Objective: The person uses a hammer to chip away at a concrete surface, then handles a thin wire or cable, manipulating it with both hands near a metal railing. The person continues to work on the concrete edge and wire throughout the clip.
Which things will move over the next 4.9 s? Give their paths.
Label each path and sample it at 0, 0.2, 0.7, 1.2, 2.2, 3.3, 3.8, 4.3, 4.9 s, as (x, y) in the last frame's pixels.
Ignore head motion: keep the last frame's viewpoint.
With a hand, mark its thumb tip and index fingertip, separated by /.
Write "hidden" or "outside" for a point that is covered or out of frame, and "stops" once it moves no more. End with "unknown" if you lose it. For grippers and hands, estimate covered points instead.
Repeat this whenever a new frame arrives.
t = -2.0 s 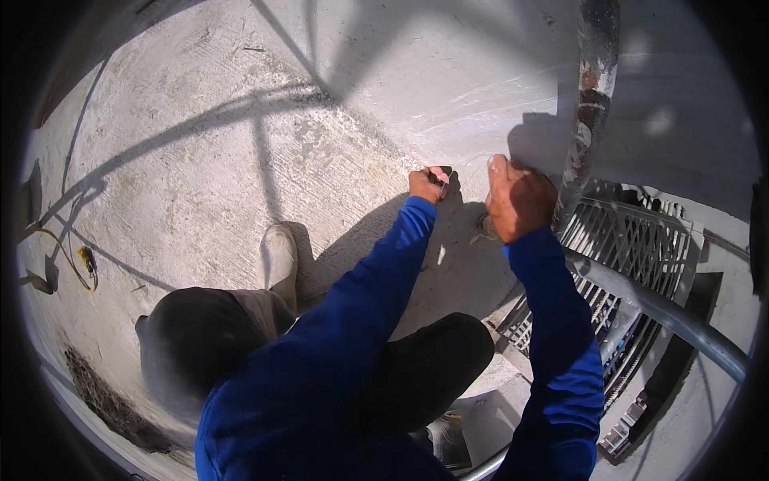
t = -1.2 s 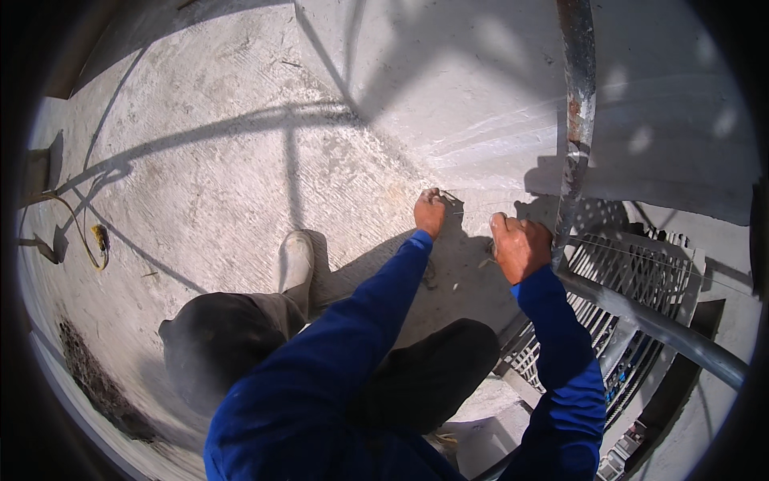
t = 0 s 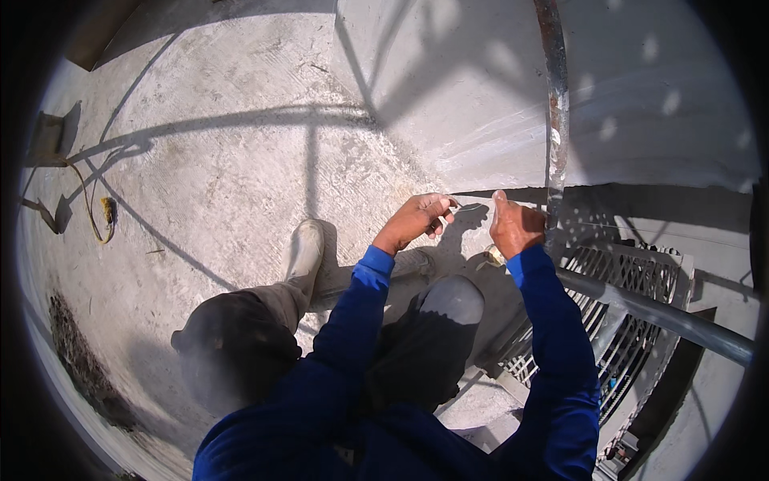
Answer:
thin white string line: hidden hidden hidden hidden (631, 186) (690, 267) (683, 265) (688, 286) (683, 277)
metal nail: (454, 203) (465, 206) (466, 194) (472, 192) hidden (592, 245) (590, 260) (584, 260) (606, 273)
left hand: (449, 207)/(454, 209) (457, 213)/(458, 212) (450, 201)/(450, 196) (454, 192)/(457, 195) (508, 189)/(511, 192) (587, 232)/(582, 224) (585, 258)/(577, 245) (594, 245)/(584, 242) (585, 276)/(602, 277)
right hand: (499, 208)/(500, 201) (499, 208)/(501, 204) (498, 205)/(501, 204) (499, 204)/(502, 204) (513, 221)/(514, 202) (594, 271)/(585, 260) (602, 283)/(590, 278) (599, 300)/(588, 281) (603, 281)/(594, 264)

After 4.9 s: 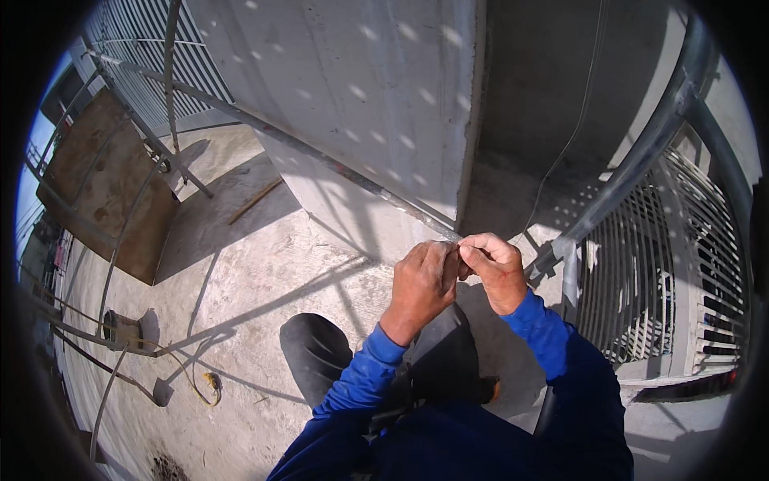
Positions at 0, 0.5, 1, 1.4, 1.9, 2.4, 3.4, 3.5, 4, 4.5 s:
thin white string line: (542, 183) (523, 198) (488, 198) (486, 199) (502, 200) (493, 202) (510, 203) (529, 199) (532, 192) (524, 187)
metal nail: (459, 245) (460, 261) (450, 262) (452, 262) (447, 260) (435, 254) (400, 246) (409, 247) (454, 255) (460, 248)
left hand: (450, 257)/(451, 250) (441, 268)/(454, 258) (444, 263)/(445, 261) (442, 268)/(444, 262) (438, 265)/(440, 260) (430, 256)/(433, 250) (406, 251)/(406, 255) (397, 240)/(402, 247) (445, 261)/(446, 256) (457, 260)/(456, 255)
right hand: (464, 250)/(459, 246) (465, 259)/(466, 265) (459, 267)/(456, 269) (456, 268)/(456, 271) (458, 270)/(449, 260) (451, 269)/(443, 265) (452, 270)/(448, 267) (455, 274)/(448, 271) (466, 255)/(461, 251) (472, 248)/(463, 249)

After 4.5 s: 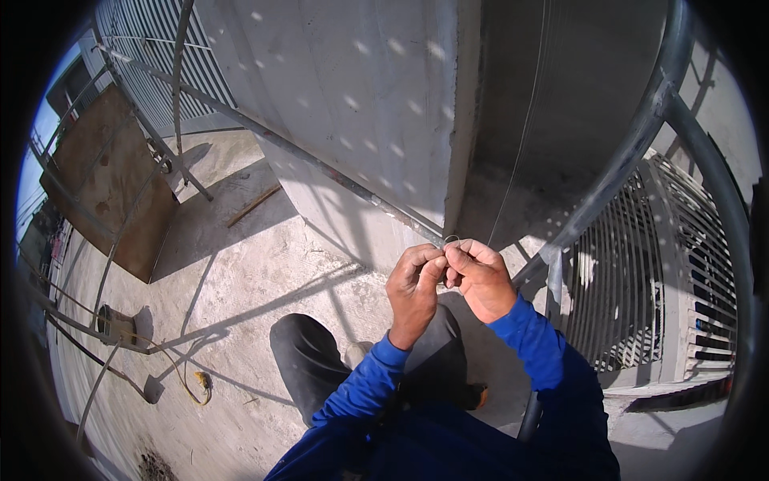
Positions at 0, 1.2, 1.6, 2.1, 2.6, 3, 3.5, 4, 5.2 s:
thin white string line: (507, 192) (520, 182) (519, 185) (537, 195) (521, 204) (526, 202) (524, 201) (520, 200) (506, 206)
metal nail: (445, 250) (426, 248) (433, 249) (441, 251) (431, 258) (436, 255) (438, 255) (434, 261) (413, 235)
left hand: (441, 262)/(440, 257) (424, 253)/(426, 249) (444, 261)/(448, 254) (436, 249)/(433, 245) (432, 258)/(432, 257) (428, 249)/(435, 256) (430, 253)/(433, 256) (431, 264)/(430, 265) (425, 248)/(424, 251)
right hand: (455, 250)/(447, 252) (455, 250)/(450, 237) (455, 252)/(450, 248) (454, 259)/(455, 255) (449, 264)/(446, 257) (448, 261)/(449, 252) (454, 262)/(452, 255) (451, 265)/(448, 258) (444, 269)/(446, 254)

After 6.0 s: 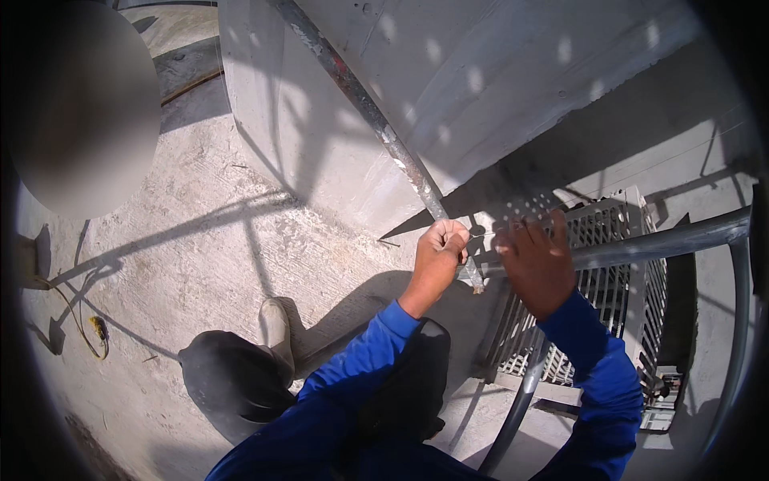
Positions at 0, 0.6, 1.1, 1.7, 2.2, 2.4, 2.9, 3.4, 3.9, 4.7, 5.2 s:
thin white string line: (483, 234) (487, 212) (467, 233) (440, 230) (424, 228) (425, 229) (425, 231) (420, 239) (409, 235) stops
metal nail: (452, 242) (441, 236) (435, 259) (426, 247) (409, 246) (408, 247) (408, 248) (413, 250) (400, 247) (398, 246) (390, 245)
left hand: (464, 232)/(466, 235) (439, 244)/(441, 229) (445, 258)/(451, 260) (422, 241)/(428, 240) (408, 242)/(410, 241) (406, 243)/(408, 243) (409, 242)/(410, 242) (405, 254)/(406, 252) (398, 247)/(399, 247) (394, 247)/(398, 247) (386, 243)/(388, 241)
right hand: (509, 251)/(506, 235) (529, 205)/(526, 203) (492, 207)/(486, 197) (449, 223)/(450, 222) (445, 229)/(442, 227) (445, 232)/(444, 231) (445, 234)/(438, 228) (433, 237)/(431, 236) (416, 231)/(422, 231) stops

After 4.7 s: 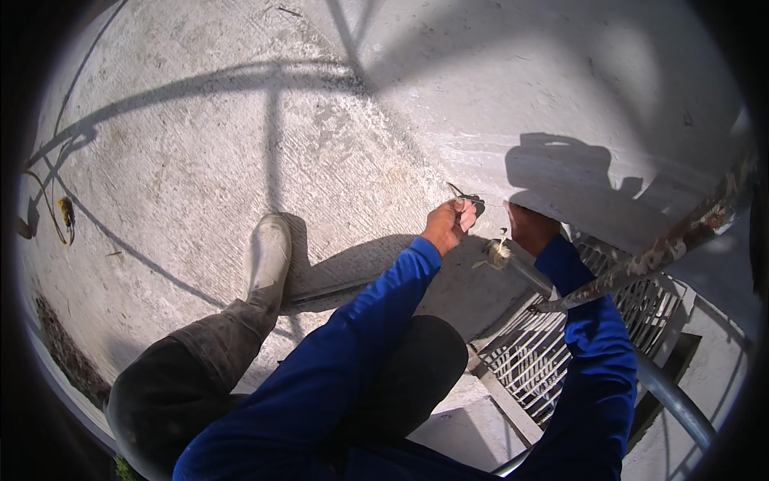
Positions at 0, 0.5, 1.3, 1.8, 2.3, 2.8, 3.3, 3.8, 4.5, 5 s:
thin white string line: (493, 202) (486, 195) (491, 202) (490, 200) (486, 196) (486, 199) (493, 199) (530, 218) (537, 224) (536, 225)
metal nail: (465, 202) (455, 193) (459, 204) (459, 198) (453, 192) (454, 196) (456, 191) (459, 192) (447, 188) (445, 186)
left hand: (460, 201)/(464, 202) (450, 189)/(454, 188) (459, 203)/(463, 203) (456, 199)/(460, 198) (448, 189)/(454, 188) (453, 194)/(455, 192) (452, 190)/(452, 188) (455, 189)/(457, 187) (443, 186)/(447, 183) (443, 183)/(445, 182)
right hand: (508, 208)/(514, 208) (506, 208)/(512, 206) (512, 219)/(510, 206) (509, 209)/(513, 205) (511, 213)/(509, 194) (505, 208)/(510, 200) (515, 206)/(520, 204) (597, 266)/(602, 248) (505, 225)/(508, 217) (518, 220)/(508, 210)

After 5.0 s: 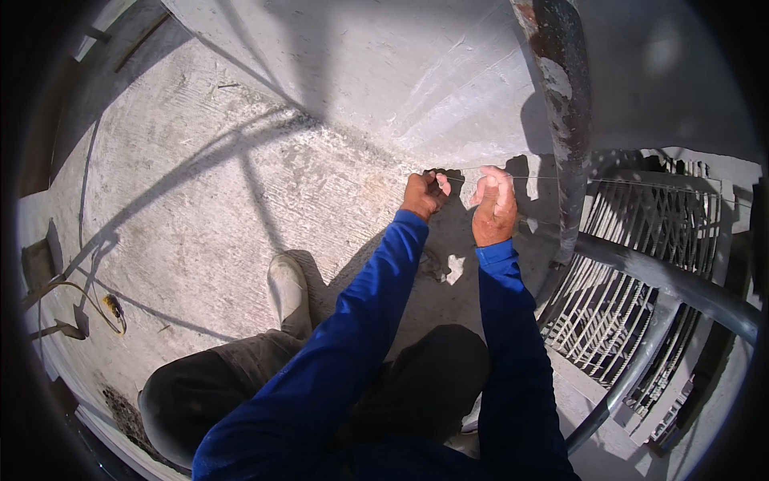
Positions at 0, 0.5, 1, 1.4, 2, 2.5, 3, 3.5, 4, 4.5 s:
thin white string line: (529, 177) (516, 156) (512, 157) (517, 162) (504, 157) (466, 169) (470, 170) (470, 167) (509, 168) (509, 169)
right hand: (491, 178)/(482, 172) (487, 160)/(479, 170) (485, 159)/(477, 169) (479, 167)/(476, 167) (472, 161)/(470, 170) (478, 163)/(476, 171) (485, 163)/(476, 173) (495, 156)/(487, 161) (441, 179)/(440, 174) (441, 179)/(437, 173)

